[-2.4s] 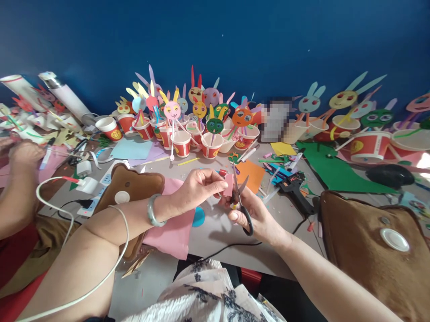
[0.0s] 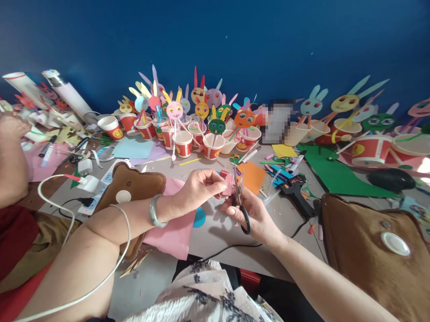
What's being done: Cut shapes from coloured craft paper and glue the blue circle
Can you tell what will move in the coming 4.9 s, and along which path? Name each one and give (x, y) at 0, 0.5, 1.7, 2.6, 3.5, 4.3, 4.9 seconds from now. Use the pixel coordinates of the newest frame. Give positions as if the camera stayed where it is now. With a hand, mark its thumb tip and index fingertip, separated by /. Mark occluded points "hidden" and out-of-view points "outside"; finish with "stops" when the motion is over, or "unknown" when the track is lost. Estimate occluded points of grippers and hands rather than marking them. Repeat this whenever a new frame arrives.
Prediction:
black-handled scissors: (239, 201) (263, 193) (263, 193) (263, 193) (236, 204) stops
small pink paper piece: (228, 184) (232, 195) (233, 202) (233, 201) (229, 185) stops
left hand: (231, 186)/(224, 189) (237, 198)/(225, 199) (241, 204)/(230, 205) (240, 204)/(232, 206) (230, 187)/(226, 190) stops
right hand: (226, 207)/(224, 196) (237, 196)/(246, 185) (236, 196)/(248, 185) (235, 197)/(249, 185) (226, 213)/(224, 198) (224, 211)/(222, 201) (224, 208)/(223, 203)

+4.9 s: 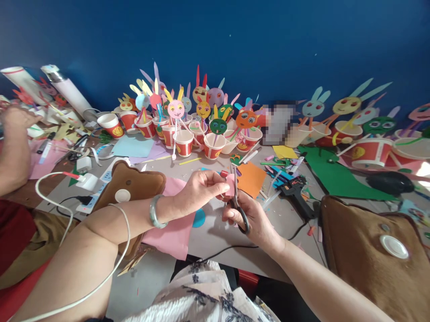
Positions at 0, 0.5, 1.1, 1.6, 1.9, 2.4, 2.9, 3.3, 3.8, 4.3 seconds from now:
black-handled scissors: (236, 202) (237, 201) (239, 201) (240, 200) (242, 200) (247, 201) (251, 197) (265, 188) (258, 192) (261, 190)
small pink paper piece: (230, 184) (229, 185) (230, 185) (230, 185) (229, 185) (229, 185) (229, 185) (229, 186) (233, 199) (231, 197)
left hand: (232, 186)/(227, 192) (231, 185)/(227, 192) (231, 185)/(228, 192) (231, 185)/(227, 192) (231, 185)/(226, 190) (230, 186)/(225, 191) (229, 186)/(224, 190) (229, 187)/(223, 193) (236, 204)/(228, 205) (232, 198)/(227, 202)
right hand: (225, 209)/(224, 203) (224, 209)/(227, 204) (226, 209)/(229, 204) (226, 208)/(230, 204) (229, 210)/(232, 202) (234, 211)/(238, 205) (236, 206)/(242, 202) (242, 192)/(250, 185) (236, 198)/(243, 187) (240, 196)/(247, 186)

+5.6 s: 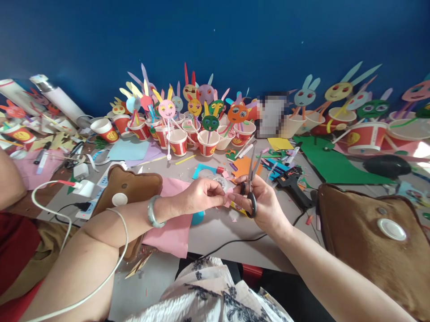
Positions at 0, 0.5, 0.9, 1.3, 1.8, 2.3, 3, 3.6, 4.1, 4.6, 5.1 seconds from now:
black-handled scissors: (250, 186) (236, 196) (236, 197) (253, 190) (252, 188) (252, 188) (253, 190) (253, 195) (254, 193) (236, 201) (229, 202)
small pink paper piece: (228, 196) (221, 178) (220, 176) (226, 183) (227, 183) (227, 184) (227, 186) (228, 188) (227, 187) (221, 179) (220, 178)
left hand: (232, 202)/(225, 205) (222, 181)/(219, 187) (223, 178)/(219, 185) (229, 187)/(222, 195) (229, 191)/(222, 196) (228, 193)/(221, 195) (229, 193)/(224, 195) (230, 190)/(225, 191) (227, 189)/(224, 191) (222, 176)/(217, 182) (221, 177)/(217, 181)
right hand: (228, 196)/(237, 183) (226, 204)/(223, 192) (221, 207)/(224, 193) (229, 193)/(239, 183) (229, 194)/(239, 183) (229, 195)/(237, 183) (229, 194)/(240, 183) (230, 195)/(241, 185) (230, 195)/(242, 184) (222, 210)/(221, 192) (218, 212)/(220, 198)

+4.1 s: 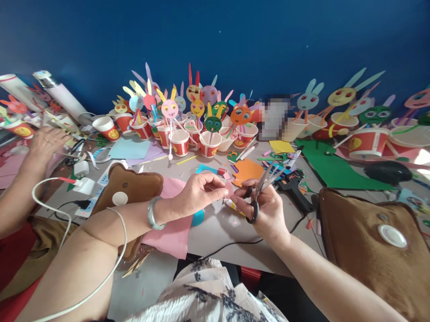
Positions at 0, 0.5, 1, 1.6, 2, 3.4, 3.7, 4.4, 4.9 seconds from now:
black-handled scissors: (256, 196) (237, 203) (231, 204) (231, 203) (231, 201) (230, 199) (231, 199) (261, 196) (256, 200)
small pink paper piece: (228, 189) (223, 180) (222, 179) (222, 179) (222, 178) (221, 178) (221, 178) (233, 211) (232, 224)
left hand: (228, 191)/(225, 193) (224, 178)/(219, 184) (223, 178)/(219, 183) (223, 178)/(219, 182) (223, 178)/(219, 183) (222, 177)/(219, 183) (222, 178)/(218, 182) (242, 210)/(231, 218) (245, 226)/(233, 229)
right hand: (232, 197)/(243, 186) (224, 212)/(223, 194) (220, 213)/(221, 200) (219, 214)/(221, 201) (221, 214)/(222, 202) (219, 208)/(222, 205) (218, 207)/(223, 204) (237, 209)/(236, 186) (234, 214)/(232, 192)

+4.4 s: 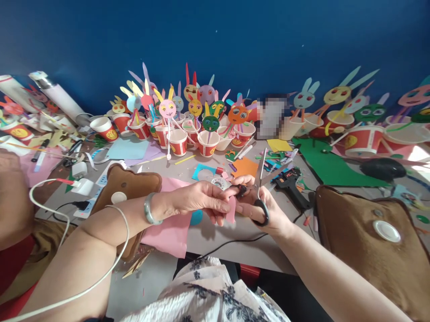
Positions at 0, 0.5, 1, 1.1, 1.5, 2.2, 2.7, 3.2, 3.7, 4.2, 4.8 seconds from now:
black-handled scissors: (258, 194) (254, 197) (248, 189) (248, 189) (254, 186) (252, 186) (246, 191) (228, 202) stops
small pink paper piece: (231, 209) (230, 222) (227, 202) (226, 200) (226, 186) (228, 184) (224, 181) (221, 176) stops
left hand: (239, 208)/(229, 216) (243, 224)/(231, 227) (228, 207)/(221, 203) (227, 205)/(219, 205) (232, 189)/(224, 194) (229, 185)/(225, 193) (225, 185)/(221, 188) (224, 178)/(220, 181) stops
right hand: (235, 207)/(234, 185) (232, 212)/(230, 191) (229, 199)/(235, 182) (229, 199)/(235, 183) (233, 191)/(237, 181) (228, 193)/(237, 181) (227, 195)/(232, 184) (219, 212)/(218, 197) (218, 213)/(217, 198) (216, 211)/(217, 199) (218, 208)/(219, 201)

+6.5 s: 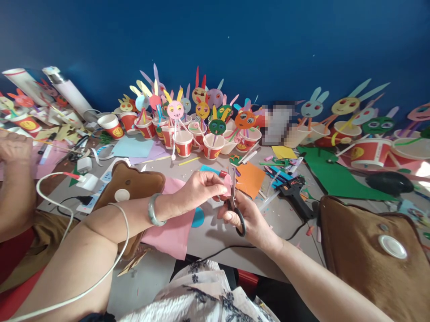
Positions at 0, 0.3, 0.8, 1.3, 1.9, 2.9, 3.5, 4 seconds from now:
black-handled scissors: (234, 204) (233, 203) (233, 202) (234, 202) (253, 197) (260, 192) (253, 197) (252, 197)
small pink paper piece: (227, 184) (227, 184) (227, 184) (227, 184) (227, 183) (236, 190) (235, 205) (235, 206)
left hand: (229, 190)/(226, 193) (229, 190)/(226, 194) (228, 189)/(225, 192) (229, 188)/(225, 192) (229, 187)/(224, 191) (231, 194)/(234, 198) (243, 207)/(238, 210) (245, 209)/(236, 211)
right hand: (224, 214)/(224, 203) (222, 212)/(224, 204) (221, 209)/(223, 204) (222, 208)/(223, 206) (231, 197)/(239, 190) (238, 198)/(242, 187) (237, 211)/(229, 197) (237, 212)/(229, 198)

